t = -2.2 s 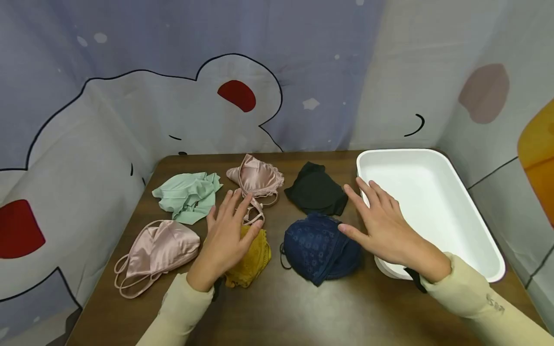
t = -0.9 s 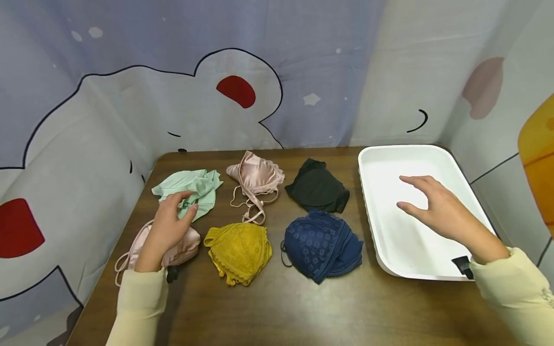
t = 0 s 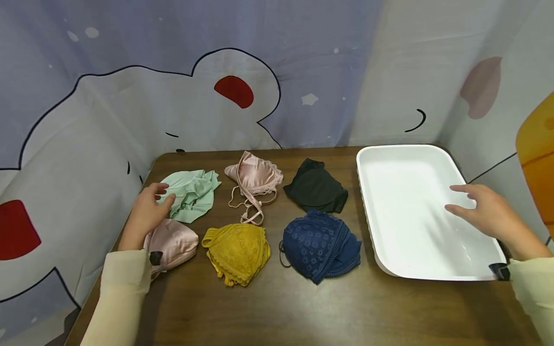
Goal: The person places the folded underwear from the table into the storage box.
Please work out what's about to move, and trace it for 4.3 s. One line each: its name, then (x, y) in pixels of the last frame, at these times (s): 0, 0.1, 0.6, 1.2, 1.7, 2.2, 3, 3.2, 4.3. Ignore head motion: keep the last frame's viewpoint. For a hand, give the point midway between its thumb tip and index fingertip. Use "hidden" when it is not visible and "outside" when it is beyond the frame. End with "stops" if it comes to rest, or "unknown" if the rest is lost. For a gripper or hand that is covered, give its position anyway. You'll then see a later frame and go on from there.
mint green bra: (190, 193) (190, 193) (190, 193) (191, 193) (194, 191) (197, 191) (191, 175) (190, 169) (233, 120)
left hand: (170, 189) (169, 187) (166, 185) (174, 185) (176, 183) (176, 188) (166, 165) (163, 160) (193, 112)
right hand: (442, 198) (446, 199) (466, 206) stops

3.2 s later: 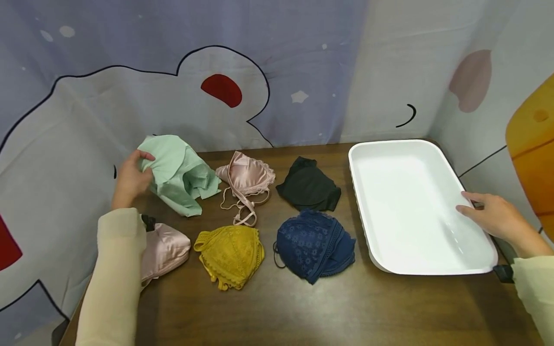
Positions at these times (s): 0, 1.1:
mint green bra: (177, 173) (211, 122)
left hand: (150, 163) (178, 113)

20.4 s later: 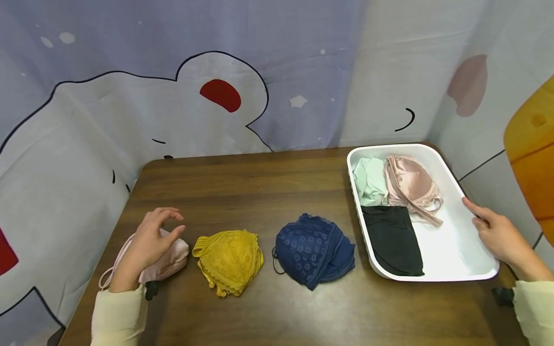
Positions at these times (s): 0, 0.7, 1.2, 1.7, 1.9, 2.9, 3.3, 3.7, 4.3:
pink satin bra with thin straps: (160, 261) (160, 261) (157, 257) (170, 256) (172, 256) (173, 208) (195, 187) (230, 160) (281, 128)
left hand: (182, 224) (154, 248) (148, 249) (163, 253) (165, 252) (150, 204) (173, 184) (198, 154) (244, 126)

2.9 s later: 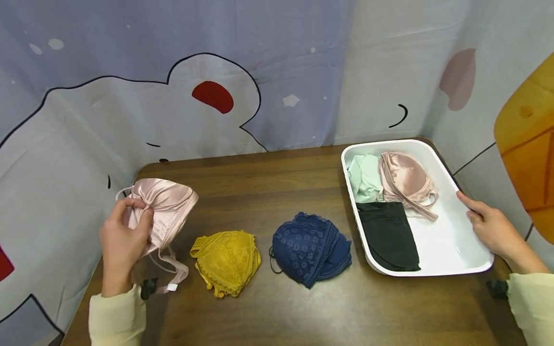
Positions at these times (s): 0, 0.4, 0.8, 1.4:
pink satin bra with thin straps: (164, 211) (186, 191) (217, 163) (266, 129)
left hand: (145, 208) (167, 187) (190, 157) (235, 127)

